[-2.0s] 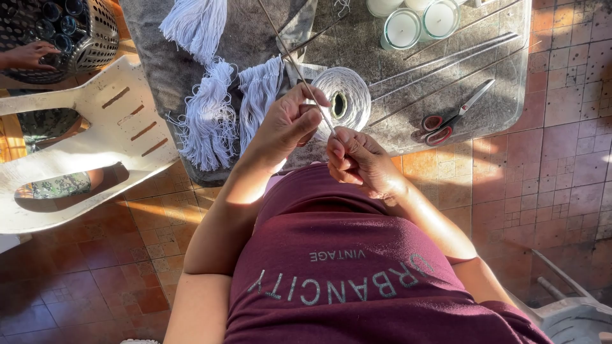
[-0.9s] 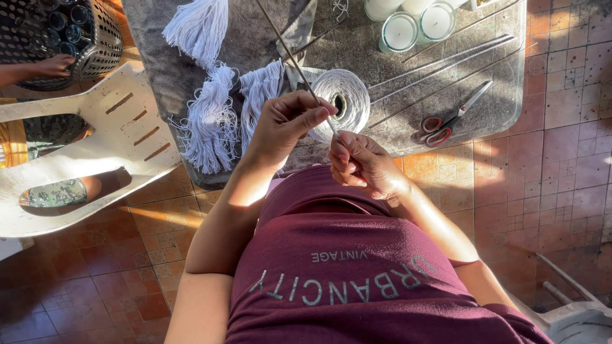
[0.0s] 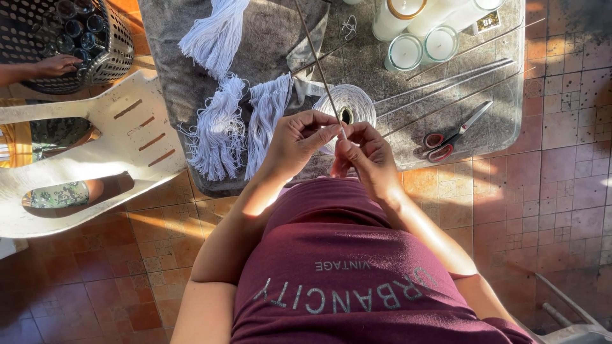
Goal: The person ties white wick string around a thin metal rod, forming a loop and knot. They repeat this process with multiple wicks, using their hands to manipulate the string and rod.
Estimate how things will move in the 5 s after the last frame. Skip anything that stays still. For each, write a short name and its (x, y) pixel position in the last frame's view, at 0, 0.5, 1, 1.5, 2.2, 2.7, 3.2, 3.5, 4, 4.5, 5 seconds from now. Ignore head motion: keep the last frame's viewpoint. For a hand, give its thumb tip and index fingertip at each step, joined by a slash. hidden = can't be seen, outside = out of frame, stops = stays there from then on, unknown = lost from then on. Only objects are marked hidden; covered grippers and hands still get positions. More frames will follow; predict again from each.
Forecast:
thin metal rod wrapped with white string: (317, 57) (343, 67) (450, 61) (483, 85) (436, 48) (441, 44) (420, 58) (398, 62) (337, 60) (360, 64) (346, 71)
frayed bundle of white wicks: (220, 130) (220, 130) (220, 130) (215, 128) (198, 118) (179, 129) (219, 127) stops
left hand: (342, 127)/(341, 124) (355, 142)/(357, 137) (344, 149)/(349, 150) (236, 117)/(211, 105) (183, 126)/(168, 114) (156, 115)/(153, 112) (301, 126)/(296, 97) (383, 143)/(395, 130) (390, 147)/(401, 118) (372, 129)/(378, 125) (362, 138)/(361, 132)
right hand: (342, 143)/(341, 142) (361, 137)/(359, 142) (428, 132)/(425, 142) (440, 149)/(434, 155) (402, 144)/(398, 154) (406, 142)/(403, 152) (399, 145)/(399, 150) (405, 140)/(401, 147) (391, 131)/(393, 140) (373, 138)/(374, 145) (358, 152)/(365, 142)

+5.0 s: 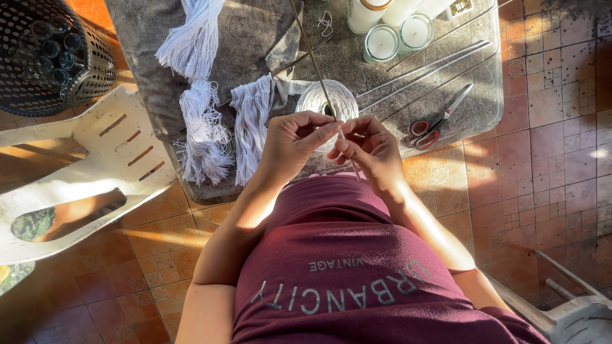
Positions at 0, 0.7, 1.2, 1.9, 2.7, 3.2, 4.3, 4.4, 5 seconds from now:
thin metal rod wrapped with white string: (315, 62) (311, 76) (315, 78) (307, 85) (301, 89) (304, 78) (313, 66) (308, 68) (284, 73)
left hand: (337, 128)/(337, 122) (351, 132)/(355, 132) (336, 128)/(341, 129) (333, 133)/(328, 132) (323, 125)/(327, 121) (329, 133)/(330, 129) (338, 123)/(335, 118) stops
right hand: (336, 143)/(343, 133) (332, 143)/(331, 149) (344, 141)/(336, 160) (342, 146)/(344, 171) (339, 136)/(331, 148) (334, 139)/(335, 146) (335, 135)/(338, 136) (332, 133)/(341, 132) (345, 129)/(339, 141)

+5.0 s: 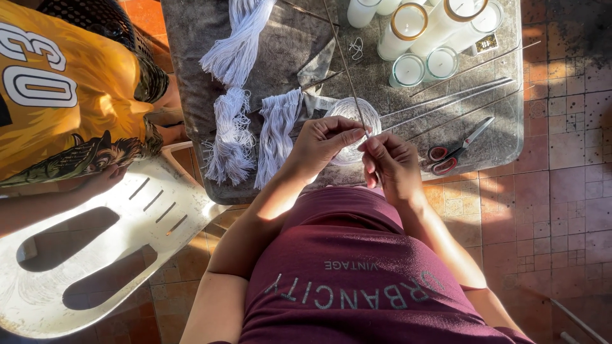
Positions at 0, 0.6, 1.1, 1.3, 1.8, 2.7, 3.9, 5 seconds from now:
thin metal rod wrapped with white string: (322, 83) (347, 71) (355, 67) (356, 78) (357, 84) (349, 78) (358, 84) (362, 80)
left hand: (367, 129)/(366, 124) (371, 130)/(371, 128) (375, 129)/(382, 126) (385, 134)/(380, 136) (393, 137)/(383, 133) (367, 129)/(366, 126) (377, 126)/(373, 124) (385, 128)/(380, 128)
right hand: (371, 140)/(364, 150) (368, 137)/(369, 144) (376, 138)/(372, 146) (379, 140)/(367, 155) (376, 142)/(367, 163) (370, 138)/(362, 151) (364, 150)/(371, 142) (378, 138)/(374, 148)

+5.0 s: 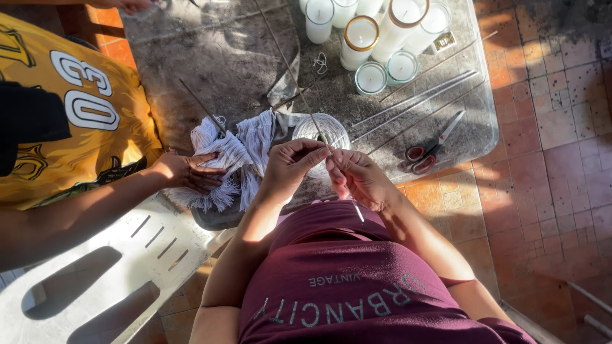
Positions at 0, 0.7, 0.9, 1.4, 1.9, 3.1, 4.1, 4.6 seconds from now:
thin metal rod wrapped with white string: (306, 105) (295, 93) (298, 89) (328, 91) (336, 100) (329, 111) (322, 116) (323, 111)
left hand: (333, 147)/(331, 147) (326, 139)/(323, 134) (332, 137)/(330, 132) (347, 130)/(349, 124) (348, 132)/(349, 126) (345, 146)/(348, 137) (349, 148)/(347, 145) (346, 142)/(345, 141)
right hand: (332, 156)/(331, 166) (327, 158)/(332, 149) (339, 144)/(334, 153) (351, 141)/(342, 154) (358, 138)/(349, 151) (356, 159)/(348, 178) (354, 163)/(352, 185) (352, 149)/(351, 158)

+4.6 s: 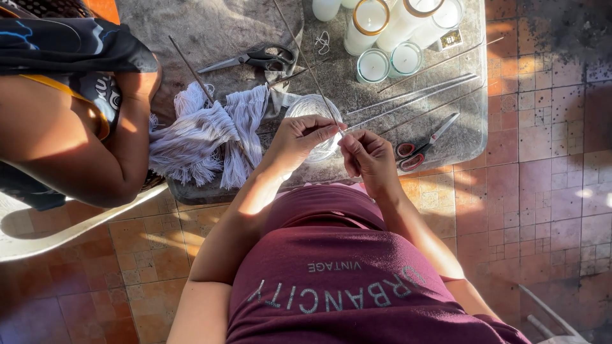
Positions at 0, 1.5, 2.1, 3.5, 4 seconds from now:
thin metal rod wrapped with white string: (320, 91) (218, 93) (262, 95) (213, 60) (223, 19)
left hand: (342, 127)/(341, 126) (224, 139)/(228, 133) (277, 145)/(281, 141) (208, 133)/(217, 130) (220, 107)/(227, 106)
right hand: (346, 136)/(343, 146) (236, 145)/(250, 142) (284, 148)/(288, 155) (251, 139)/(260, 136) (255, 120)/(264, 116)

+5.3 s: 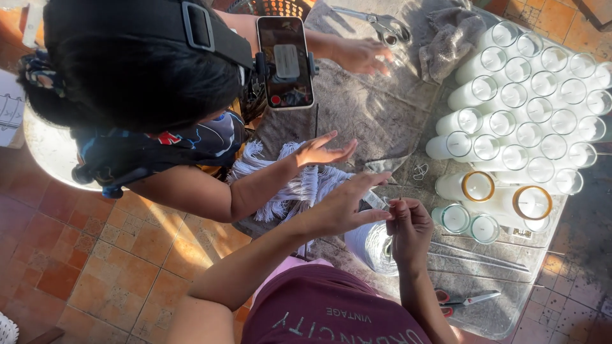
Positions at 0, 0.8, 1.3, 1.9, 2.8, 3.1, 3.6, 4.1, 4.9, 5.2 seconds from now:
thin metal rod wrapped with white string: (413, 134) (407, 135) (403, 131) (407, 134) (418, 153) (415, 149) (416, 149) (431, 163) (473, 257) (465, 259)
left hand: (392, 214)/(391, 174) (354, 197)/(363, 184) (279, 108)/(285, 74) (283, 102)/(289, 70) (243, 146)/(231, 126) (289, 171)/(288, 170) (270, 125)/(274, 84) (396, 238)/(400, 192) (458, 300)/(462, 301) (455, 304)/(456, 299)
right hand: (401, 202)/(391, 203) (399, 195)/(391, 197) (398, 192)/(390, 194) (402, 197)/(393, 200) (408, 212)/(400, 213) (407, 207)/(397, 208) (406, 208)/(398, 209) (417, 224)/(407, 226) (454, 298)/(457, 296) (446, 295)/(439, 297)

